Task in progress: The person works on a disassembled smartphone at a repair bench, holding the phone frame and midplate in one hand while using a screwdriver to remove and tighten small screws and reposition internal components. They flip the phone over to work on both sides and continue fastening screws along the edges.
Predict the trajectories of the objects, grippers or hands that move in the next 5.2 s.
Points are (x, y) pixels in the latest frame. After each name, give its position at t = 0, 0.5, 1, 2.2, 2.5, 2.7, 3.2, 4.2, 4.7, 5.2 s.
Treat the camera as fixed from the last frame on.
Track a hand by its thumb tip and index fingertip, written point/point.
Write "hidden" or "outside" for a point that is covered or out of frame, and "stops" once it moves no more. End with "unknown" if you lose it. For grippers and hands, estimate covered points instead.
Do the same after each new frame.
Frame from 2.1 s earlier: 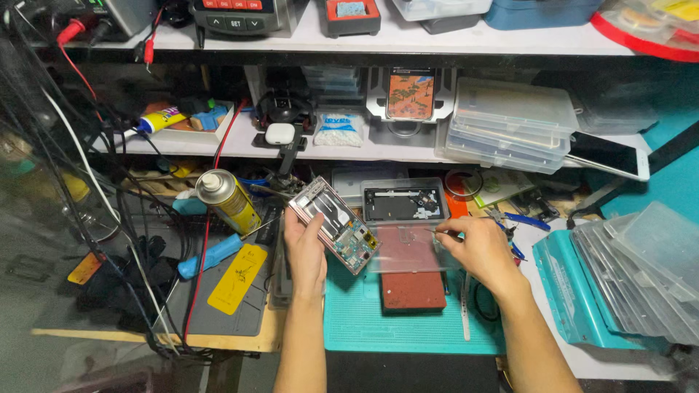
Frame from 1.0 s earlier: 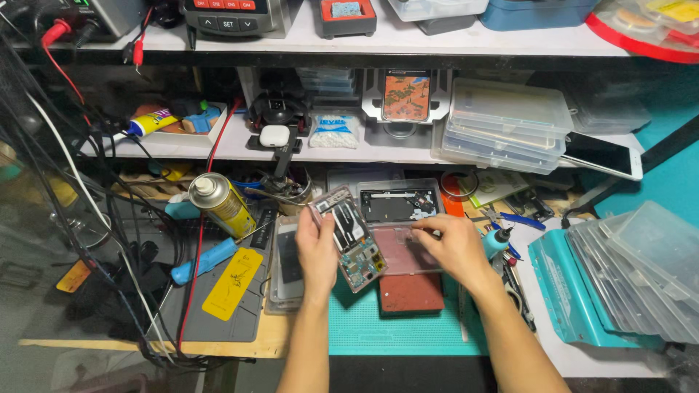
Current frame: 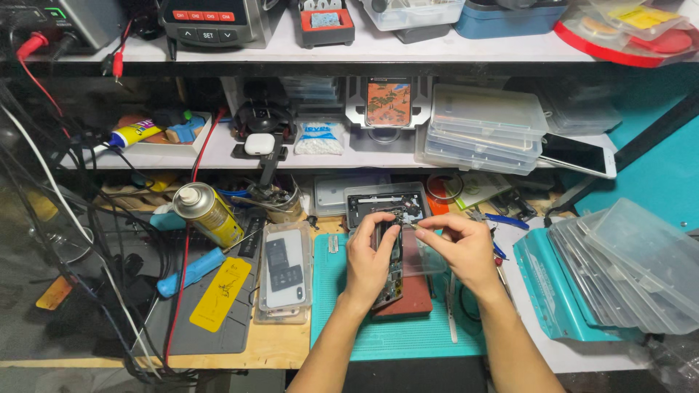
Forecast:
disassembled smartphone frame: (390, 262) (389, 265) (389, 263) (388, 257) (388, 258) (389, 259) (391, 259) (409, 244) stops
left hand: (396, 228)/(389, 218) (391, 228)/(388, 222) (389, 226)/(388, 223) (388, 230)/(367, 194) (383, 225)/(377, 202) (381, 223)/(381, 205) (384, 223)/(384, 207) (405, 222)/(406, 207) (405, 219)/(405, 204) (400, 220)/(401, 205)
right hand: (420, 235)/(422, 224) (413, 238)/(414, 228) (415, 238)/(414, 228) (427, 234)/(423, 220) (414, 237)/(412, 226) (408, 234)/(404, 223) (407, 233)/(403, 223) (431, 221)/(429, 216) (423, 229)/(430, 213) (416, 235)/(428, 214)

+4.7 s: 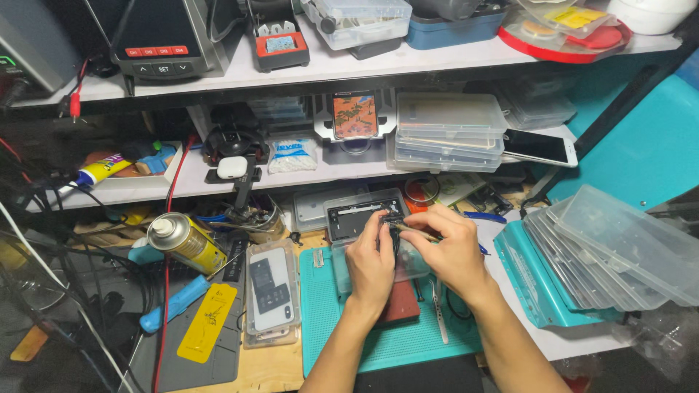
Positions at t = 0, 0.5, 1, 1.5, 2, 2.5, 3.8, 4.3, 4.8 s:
disassembled smartphone frame: (392, 249) (390, 253) (391, 251) (389, 254) (363, 267) (342, 273) (372, 266) stops
left hand: (385, 225)/(384, 211) (381, 227)/(380, 212) (382, 228)/(379, 212) (381, 227)/(378, 213) (344, 232)/(340, 221) (316, 245)/(310, 231) (378, 240)/(372, 236) stops
right hand: (403, 233)/(409, 217) (397, 240)/(406, 218) (410, 223)/(407, 218) (400, 238)/(404, 224) (410, 233)/(412, 221) (420, 239)/(418, 232) (404, 246)/(402, 236) stops

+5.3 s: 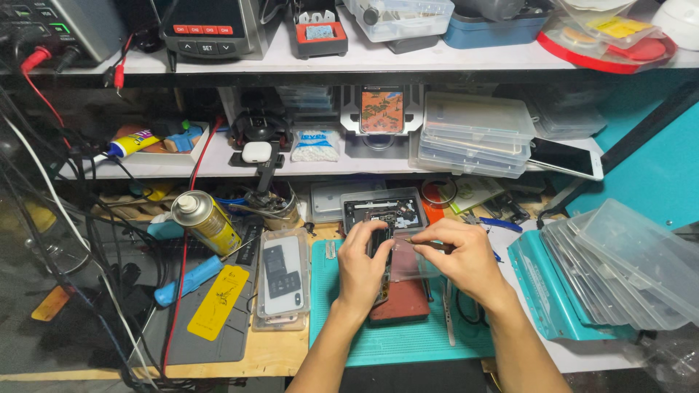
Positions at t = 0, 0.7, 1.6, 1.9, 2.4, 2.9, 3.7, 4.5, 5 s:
disassembled smartphone frame: (383, 262) (382, 258) (388, 254) (390, 256) (387, 256) (384, 257) (382, 256) (355, 268) (355, 268)
thin metal screwdriver: (430, 245) (413, 237) (418, 235) (424, 237) (420, 237) (413, 233) (410, 236) (426, 246) (417, 242)
left hand: (392, 240)/(383, 224) (374, 228)/(369, 211) (387, 229)/(378, 212) (390, 230)/(383, 215) (387, 230)/(379, 214) (381, 229)/(374, 213) (377, 230)/(368, 215) (338, 242)/(325, 228) (339, 242)/(325, 226)
right hand: (420, 247)/(415, 238) (403, 237)/(400, 228) (408, 239)/(410, 225) (412, 241)/(417, 225) (408, 240)/(414, 221) (408, 223)/(408, 216) (397, 238)/(398, 228) (419, 250)/(420, 243) (408, 247)/(412, 241)

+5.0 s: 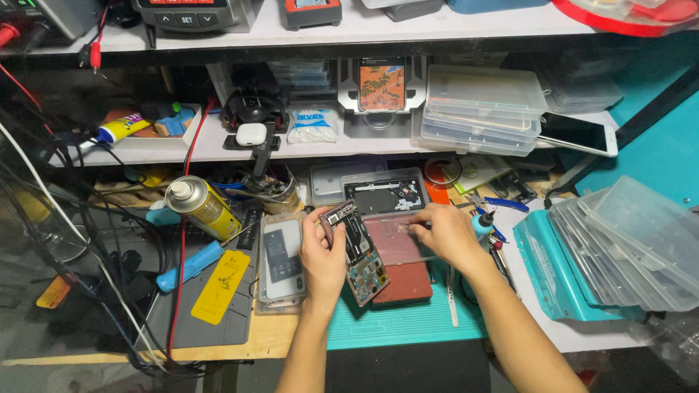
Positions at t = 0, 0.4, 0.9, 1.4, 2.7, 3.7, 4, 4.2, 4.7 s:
disassembled smartphone frame: (357, 251) (359, 251) (378, 252) (380, 253) (380, 243) (387, 240) stops
left hand: (341, 225)/(325, 209) (342, 226)/(323, 204) (387, 226)/(376, 214) (385, 224)/(380, 219) (374, 215)/(362, 198) (387, 215)/(375, 200) (391, 216)/(379, 199) (395, 217)/(387, 196) (393, 218)/(385, 198)
right hand: (411, 229)/(415, 223) (414, 226)/(415, 220) (413, 227)/(413, 217) (411, 231)/(410, 222) (404, 224)/(400, 215) (406, 229)/(409, 214) (415, 218)/(418, 209) stops

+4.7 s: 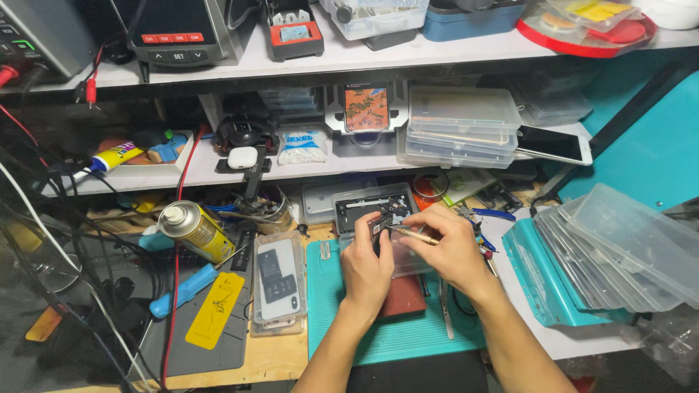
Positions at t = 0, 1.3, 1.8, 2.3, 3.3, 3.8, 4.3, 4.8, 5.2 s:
disassembled smartphone frame: (383, 251) (384, 258) (378, 254) (373, 258) (374, 262) (375, 262) (367, 262) stops
thin metal screwdriver: (413, 234) (417, 231) (409, 228) (402, 226) (406, 232) (407, 233) (436, 227) (440, 226) (436, 232)
left hand: (384, 232)/(376, 213) (390, 233)/(383, 214) (379, 227)/(371, 209) (372, 225)/(360, 210) (376, 225)/(368, 211) (379, 224)/(371, 211) (364, 228)/(355, 217) (363, 229)/(353, 221) (363, 232)/(353, 223)
right hand: (405, 239)/(408, 222) (412, 234)/(414, 225) (397, 231)/(401, 215) (389, 228)/(391, 217) (395, 233)/(397, 224) (396, 236)/(400, 223) (425, 230)/(426, 218) (435, 231)/(434, 220) (429, 235)/(429, 228)

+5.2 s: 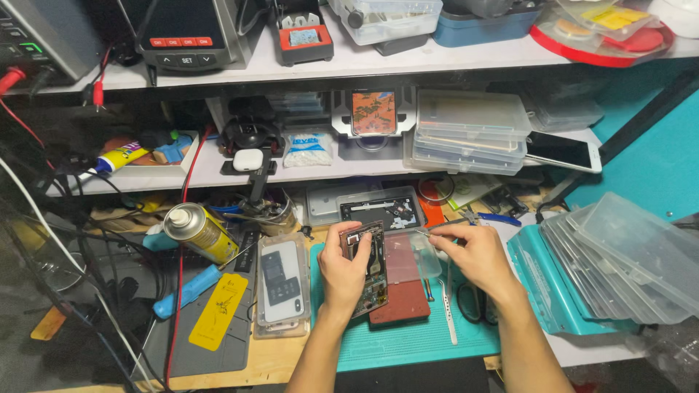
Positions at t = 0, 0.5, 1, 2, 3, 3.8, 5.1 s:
disassembled smartphone frame: (368, 267) (353, 271) (361, 269) (368, 264) (373, 260) (381, 257) (374, 261)
thin metal screwdriver: (441, 237) (423, 248) (412, 237) (426, 230) (429, 244) (421, 242) (429, 236)
left hand: (367, 236)/(358, 226) (344, 238)/(335, 226) (353, 236)/(342, 221) (366, 230)/(355, 216) (390, 247)/(382, 232) (391, 239)/(387, 233) (377, 234)/(361, 207)
right hand: (434, 240)/(434, 232) (415, 254)/(414, 246) (408, 240)/(406, 234) (419, 234)/(420, 231) (421, 247)/(424, 240) (415, 246)/(415, 237) (419, 237)/(417, 227)

